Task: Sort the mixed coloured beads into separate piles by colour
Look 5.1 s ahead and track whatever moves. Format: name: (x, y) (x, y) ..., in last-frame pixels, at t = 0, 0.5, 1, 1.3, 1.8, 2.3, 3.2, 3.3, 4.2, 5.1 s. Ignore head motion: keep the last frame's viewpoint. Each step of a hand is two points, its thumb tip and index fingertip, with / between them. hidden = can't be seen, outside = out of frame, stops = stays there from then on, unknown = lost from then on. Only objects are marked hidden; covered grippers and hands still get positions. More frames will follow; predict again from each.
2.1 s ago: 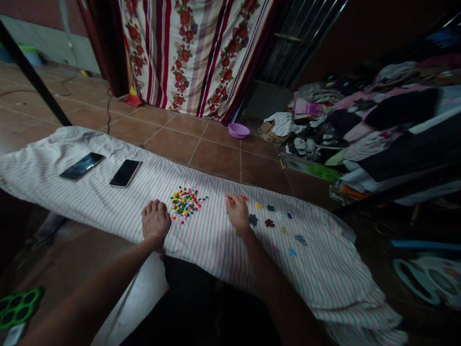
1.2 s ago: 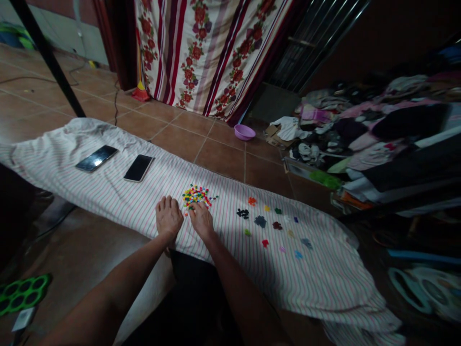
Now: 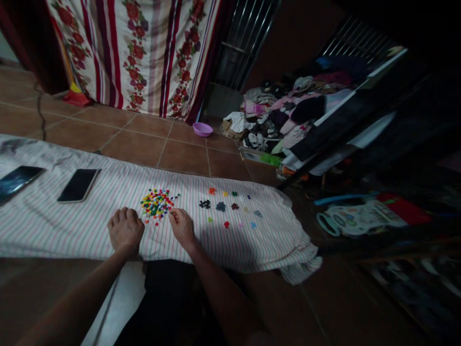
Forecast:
small green bead: (171, 212) (198, 206) (224, 201) (237, 199) (237, 191) (236, 192) (235, 191) hidden hidden hidden
right hand: (171, 216)/(169, 213) (199, 210)/(196, 206) unknown

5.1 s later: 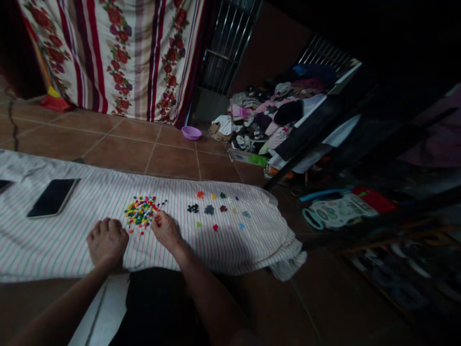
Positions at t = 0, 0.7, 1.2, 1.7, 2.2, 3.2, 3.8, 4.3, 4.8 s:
small beige bead: (154, 215) (230, 212) (235, 212) (235, 211) (234, 211) hidden hidden hidden hidden
right hand: (153, 222)/(152, 219) (231, 214)/(228, 212) (239, 215)/(235, 214) (239, 214)/(237, 213) (237, 213)/(236, 216) (135, 215)/(133, 216) (129, 214)/(129, 214) (128, 214)/(128, 214) (140, 219)/(138, 217)

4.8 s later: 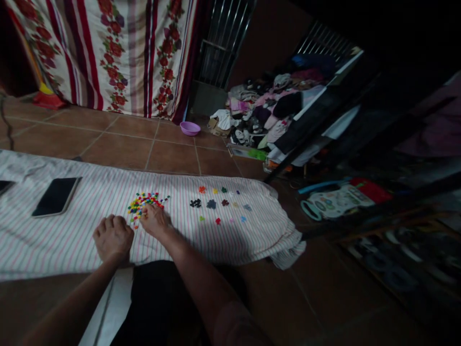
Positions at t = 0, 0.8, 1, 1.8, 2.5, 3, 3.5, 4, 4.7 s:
small beige bead: (141, 212) (224, 205) (237, 207) (238, 206) hidden hidden hidden hidden hidden
right hand: (145, 215)/(142, 213) (225, 208)/(222, 206) (238, 210)/(235, 209) (241, 208)/(238, 208) (175, 215)/(170, 214) (154, 212)/(150, 207) (153, 213)/(149, 212) (150, 215)/(149, 212) (157, 213)/(160, 212)

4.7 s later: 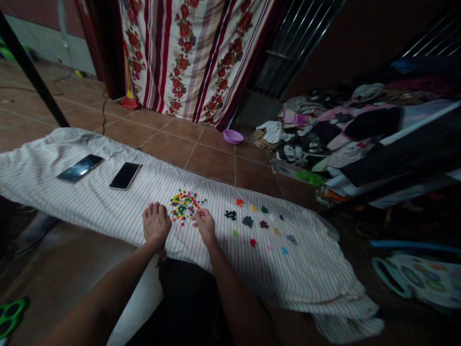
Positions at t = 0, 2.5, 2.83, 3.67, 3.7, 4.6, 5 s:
small white bead: (195, 211) (276, 219) (273, 217) (273, 218) (274, 217) hidden hidden
right hand: (194, 214)/(196, 213) (278, 222)/(274, 218) (272, 220)/(271, 214) (273, 219)/(271, 216) (273, 219)/(271, 216) (280, 216)/(274, 215) (283, 216)/(279, 215)

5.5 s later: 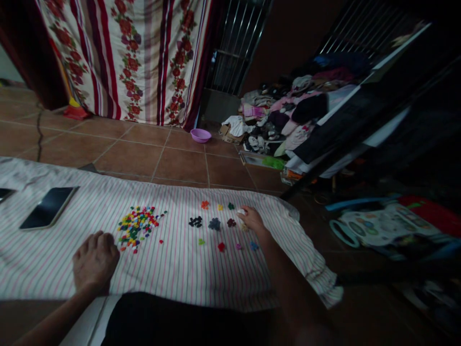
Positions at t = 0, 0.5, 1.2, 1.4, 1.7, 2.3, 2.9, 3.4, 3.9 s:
right hand: (239, 215)/(239, 209) (239, 213)/(239, 210) (240, 211)/(238, 211) (242, 211)/(238, 210) (249, 211)/(244, 205) (204, 216)/(200, 211) (138, 249)/(132, 244) (136, 249)/(133, 247) (141, 246)/(135, 243)

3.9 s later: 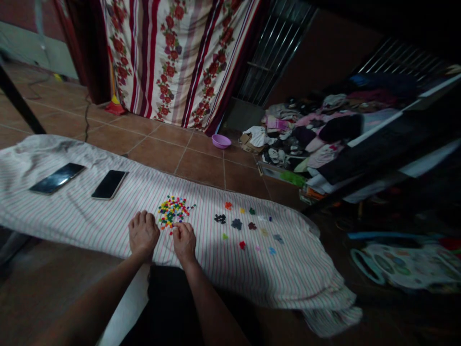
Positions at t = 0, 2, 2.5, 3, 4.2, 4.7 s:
small white bead: (174, 226) (266, 223) (265, 219) (265, 218) hidden hidden
right hand: (178, 229)/(173, 226) (266, 226)/(264, 222) (269, 222)/(264, 218) (269, 222)/(264, 217) (276, 224)/(271, 218) (275, 221)/(270, 214)

